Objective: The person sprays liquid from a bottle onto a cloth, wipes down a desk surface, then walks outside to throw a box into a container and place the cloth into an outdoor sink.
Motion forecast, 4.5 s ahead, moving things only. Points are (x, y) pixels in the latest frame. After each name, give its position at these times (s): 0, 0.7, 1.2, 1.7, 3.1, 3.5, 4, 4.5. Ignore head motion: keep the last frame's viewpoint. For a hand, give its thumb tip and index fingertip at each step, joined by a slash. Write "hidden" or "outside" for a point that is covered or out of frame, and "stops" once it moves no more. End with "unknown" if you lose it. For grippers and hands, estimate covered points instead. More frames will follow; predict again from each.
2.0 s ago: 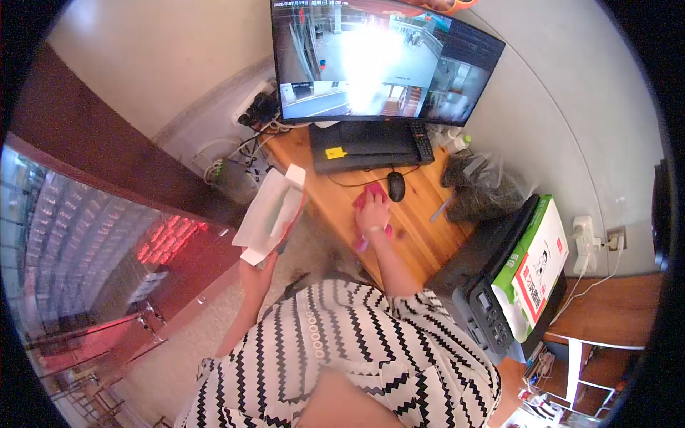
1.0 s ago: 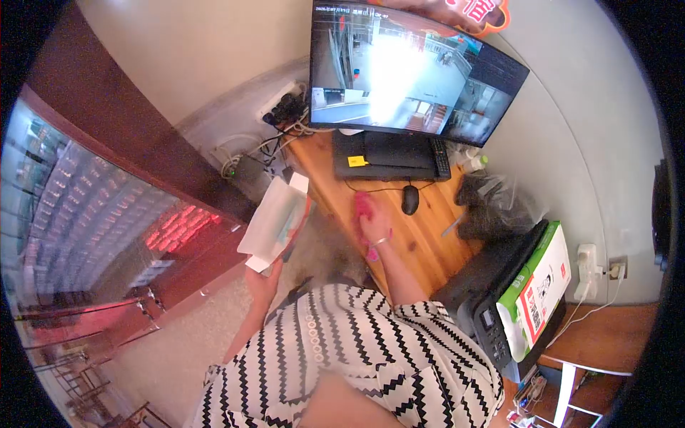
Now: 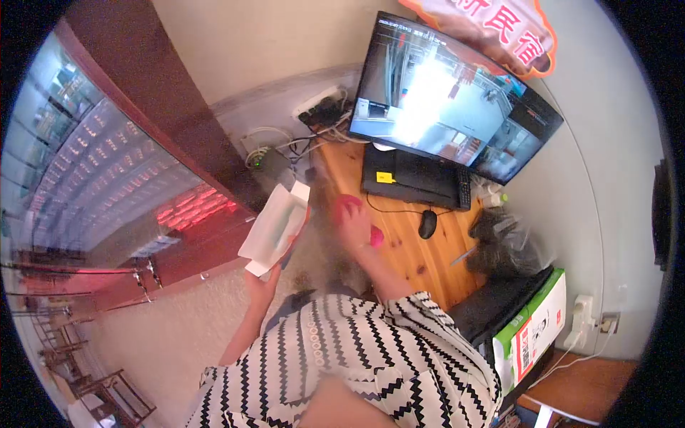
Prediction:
pink cloth: (353, 216) (346, 191) (409, 258) (451, 195) (405, 302) (428, 312) (370, 245) (447, 344)
open cardboard box: (278, 229) (277, 242) (298, 224) (316, 238) (324, 239) (311, 251) (289, 265) (380, 294)
left hand: (277, 266)/(264, 256) (280, 280)/(265, 268) (293, 264)/(283, 247) (306, 274)/(305, 261) (307, 275)/(303, 260) (296, 281)/(291, 267) (283, 300)/(275, 285) (360, 324)/(356, 312)
right hand: (341, 220)/(344, 203) (331, 198)/(329, 187) (400, 264)/(409, 250) (438, 191)/(451, 180) (399, 306)/(411, 292) (425, 308)/(439, 308) (348, 252)/(350, 236) (432, 349)/(433, 343)

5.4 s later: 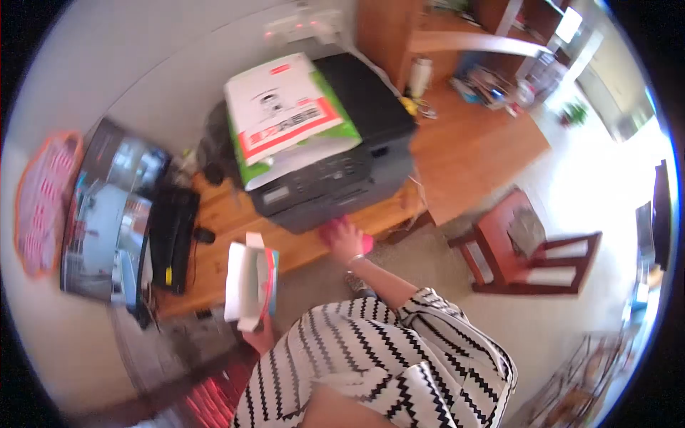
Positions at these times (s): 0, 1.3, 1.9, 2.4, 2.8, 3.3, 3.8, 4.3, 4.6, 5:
pink cloth: (344, 235) (483, 402) (517, 404) (587, 346) (616, 309) (628, 245) (628, 197) (615, 147) (604, 122) (590, 94)
open cardboard box: (252, 281) (570, 340) (614, 327) (639, 281) (630, 232) (644, 192) (627, 143) (617, 108) (608, 99) (588, 71)
left hand: (266, 316)/(252, 310) (549, 355)/(554, 342) (601, 330)/(602, 326) (633, 289)/(634, 282) (629, 244)/(627, 237) (642, 199)/(640, 194) (629, 152)/(626, 148) (618, 114)/(614, 109) (609, 102)/(605, 99) (590, 75)/(588, 74)
right hand: (331, 245)/(328, 233) (489, 398)/(490, 394) (515, 405)/(516, 403) (577, 373)/(576, 372) (619, 306)/(619, 304) (632, 268)/(632, 267) (629, 194)/(629, 192) (622, 169)/(622, 170) (614, 139)/(614, 139) (589, 92)/(587, 91)

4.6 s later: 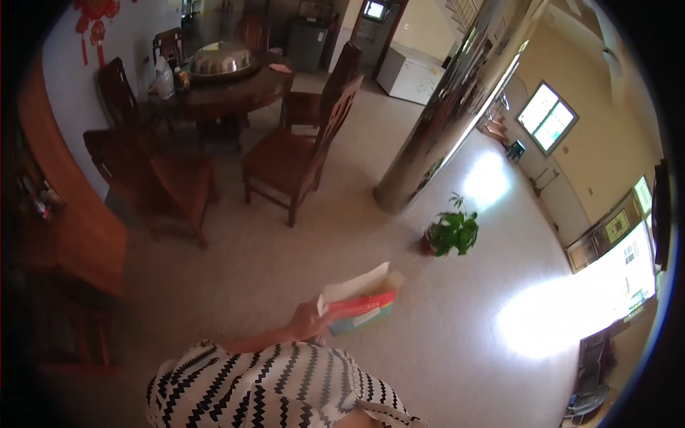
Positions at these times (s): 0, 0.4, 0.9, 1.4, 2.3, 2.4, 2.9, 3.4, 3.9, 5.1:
pink cloth: (369, 339) (406, 249) (402, 176) (397, 130) (403, 106) (404, 104) (369, 72) (335, 56) (306, 45) (255, 31)
open cardboard box: (360, 299) (372, 184) (404, 127) (383, 82) (358, 79) (351, 75) (320, 63) (305, 54) (292, 55) (240, 41)
left hand: (337, 312)/(331, 293) (361, 196)/(353, 191) (389, 130)/(385, 128) (383, 88)/(377, 87) (358, 80)/(353, 81) (353, 77)/(348, 77) (324, 64)/(320, 65) (308, 54)/(304, 55) (294, 53)/(291, 56) (243, 40)/(241, 42)
right hand: (376, 387)/(374, 388) (404, 243)/(407, 238) (411, 206)/(408, 209) (394, 127)/(392, 128) (404, 108)/(401, 109) (400, 103)/(398, 104) (368, 72)/(367, 73) (349, 59)/(348, 59) (305, 44)/(304, 44) (254, 30)/(254, 30)

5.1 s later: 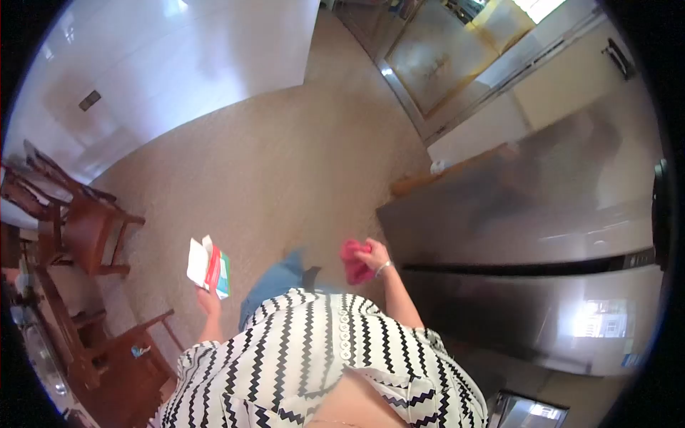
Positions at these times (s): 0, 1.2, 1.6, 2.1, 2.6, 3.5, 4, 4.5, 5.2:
pink cloth: (356, 261) (371, 35) (399, 37) (374, 10) (375, 12) (376, 17) (377, 8) outside (410, 25)
open cardboard box: (209, 266) (373, 23) (399, 23) (369, 3) (362, 18) (372, 10) (371, 1) outside (422, 22)
left hand: (212, 280)/(203, 279) (364, 32)/(358, 25) outside outside outside outside outside (305, 13)/(303, 16) outside
right hand: (358, 252)/(367, 250) (371, 36)/(372, 30) (396, 36)/(398, 33) (374, 11)/(372, 8) (362, 23)/(361, 23) (374, 17)/(374, 14) (375, 10)/(374, 6) outside (413, 23)/(416, 27)

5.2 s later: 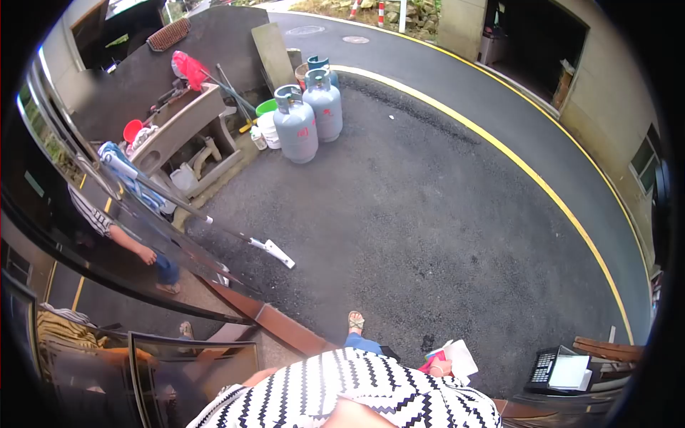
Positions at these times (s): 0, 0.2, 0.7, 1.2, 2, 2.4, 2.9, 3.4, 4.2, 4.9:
pink cloth: (432, 365) (415, 301) (410, 221) (389, 139) (366, 73) (337, 45) (324, 45) (311, 48) (231, 74) (168, 89)
open cardboard box: (455, 358) (431, 276) (418, 204) (443, 188) (358, 62) (330, 39) (309, 42) hidden hidden hidden
left hand: (282, 369)/(281, 366) (269, 268)/(268, 267) (273, 238)/(273, 242) (316, 120)/(315, 122) (314, 111)/(314, 114) (306, 85)/(304, 87) (362, 101)/(363, 103) (353, 101)/(353, 103) (323, 154)/(325, 159) (156, 75)/(156, 75)
right hand: (438, 358)/(445, 362) (417, 290)/(426, 288) (408, 220)/(415, 220) (423, 199)/(432, 204) (364, 70)/(364, 69) (336, 42)/(336, 41) (322, 42)/(321, 42) (304, 43)/(302, 45) (230, 65)/(227, 68) (168, 78)/(168, 81)

